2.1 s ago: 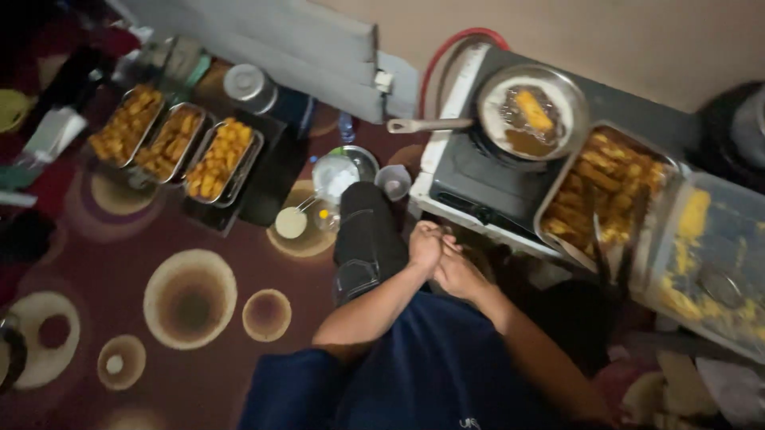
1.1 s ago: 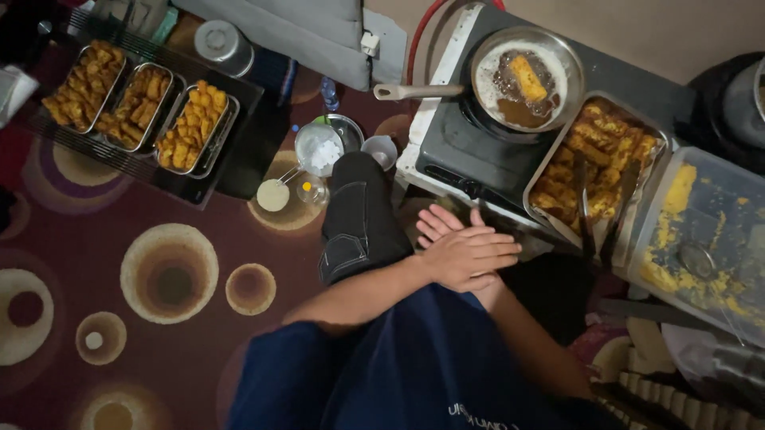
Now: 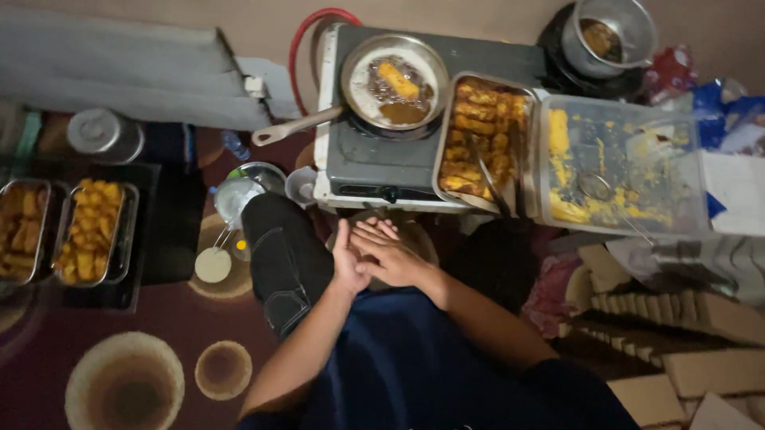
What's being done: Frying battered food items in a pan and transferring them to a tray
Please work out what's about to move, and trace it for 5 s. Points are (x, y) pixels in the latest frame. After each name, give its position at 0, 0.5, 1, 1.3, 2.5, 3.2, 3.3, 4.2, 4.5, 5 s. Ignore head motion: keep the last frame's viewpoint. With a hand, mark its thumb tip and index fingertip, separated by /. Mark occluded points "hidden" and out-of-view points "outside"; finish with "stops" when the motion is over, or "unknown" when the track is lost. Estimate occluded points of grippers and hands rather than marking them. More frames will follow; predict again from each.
metal tongs with dark handle: (496, 177) (496, 177) (496, 177) (496, 177) (502, 127) (446, 93) (452, 96) (427, 92) (428, 95) (429, 87)
left hand: (345, 217)/(379, 216) (366, 219)/(362, 222) (367, 216)/(369, 237) (379, 253)/(373, 261) (413, 264)/(406, 257) (413, 261)/(408, 257) (409, 265)/(407, 260) (408, 263)/(399, 254) stops
right hand: (356, 267)/(348, 234) (366, 260)/(356, 241) (376, 264)/(365, 238) (385, 271)/(387, 267) (507, 173)/(521, 153) (472, 128)/(480, 92) (470, 130)/(481, 95) (452, 120)/(461, 89) (449, 122)/(458, 109) (466, 111)/(472, 77)

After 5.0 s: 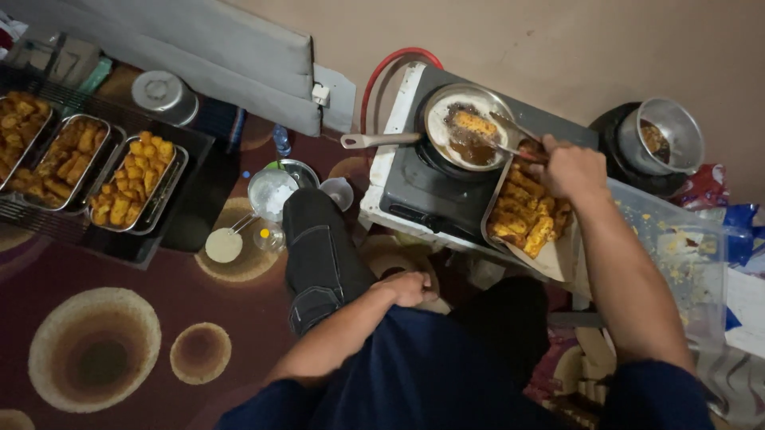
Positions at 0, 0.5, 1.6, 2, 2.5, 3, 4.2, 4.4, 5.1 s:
metal tongs with dark handle: (504, 139) (506, 149) (499, 152) (507, 153) (492, 156) (493, 159) (495, 147) (493, 147) (499, 150)
golden battered food piece: (475, 123) (459, 130) (470, 133) (456, 146) (457, 138) (461, 140) (474, 128) (470, 130) (468, 132)
right hand: (533, 167)/(543, 140) (536, 172)/(536, 148) (517, 183)/(527, 157) (519, 180)/(526, 157) (501, 179)/(511, 158) (514, 187)/(521, 162) (512, 177)/(524, 155) (509, 183)/(517, 160) (510, 182)/(526, 158)

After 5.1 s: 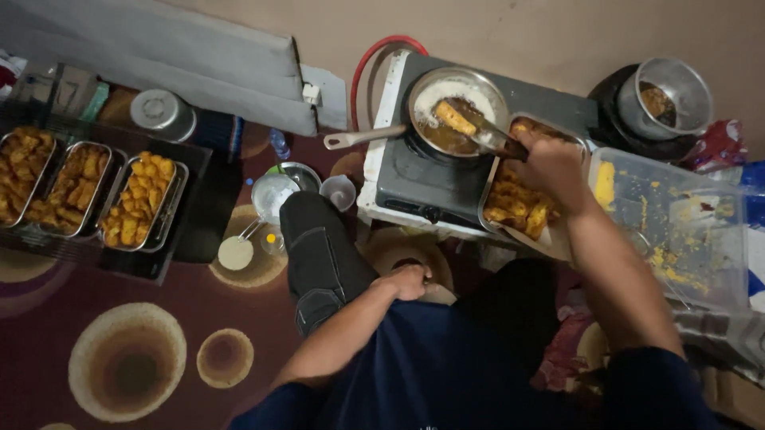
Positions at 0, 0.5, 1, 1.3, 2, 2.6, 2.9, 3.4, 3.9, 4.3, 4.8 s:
metal tongs with dark handle: (490, 133) (501, 118) (490, 129) (487, 126) (488, 132) (511, 118) (493, 129) (509, 116) (498, 122) (513, 114) (512, 108)
right hand: (504, 165)/(518, 138) (512, 147)/(524, 125) (502, 155)/(511, 132) (496, 153)/(511, 128) (497, 160)/(510, 137) (517, 148)/(529, 131) (504, 153)/(516, 133) (515, 148)/(526, 131) (506, 146)/(514, 130) (517, 141)/(533, 127) (518, 138)/(530, 122)

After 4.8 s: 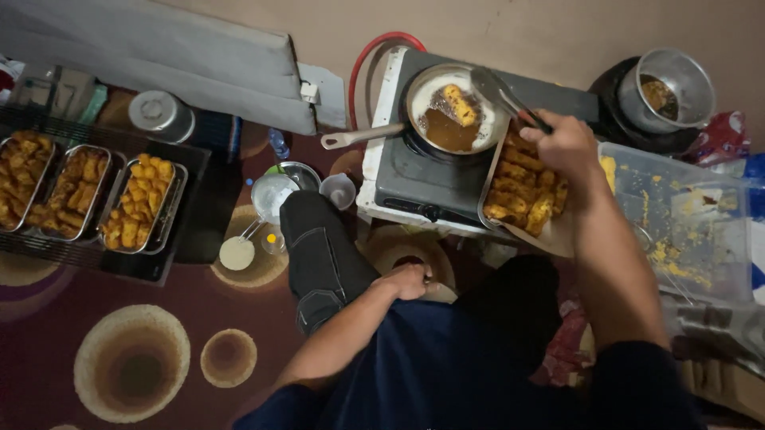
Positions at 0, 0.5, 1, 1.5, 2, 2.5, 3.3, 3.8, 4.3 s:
metal tongs with dark handle: (510, 100) (483, 120) (506, 111) (481, 116) (495, 115) (485, 121) (472, 123) (494, 127) (479, 120)
golden battered food piece: (459, 105) (460, 104) (457, 104) (453, 102) (446, 108) (441, 111) (444, 102) stops
right hand: (518, 131)/(529, 114) (502, 145)/(508, 117) (504, 142)/(525, 117) (493, 145)/(507, 121) (500, 145)/(516, 124) (485, 147)/(498, 127) (483, 144)/(496, 119) (513, 158)/(517, 126) (493, 141)/(499, 116)

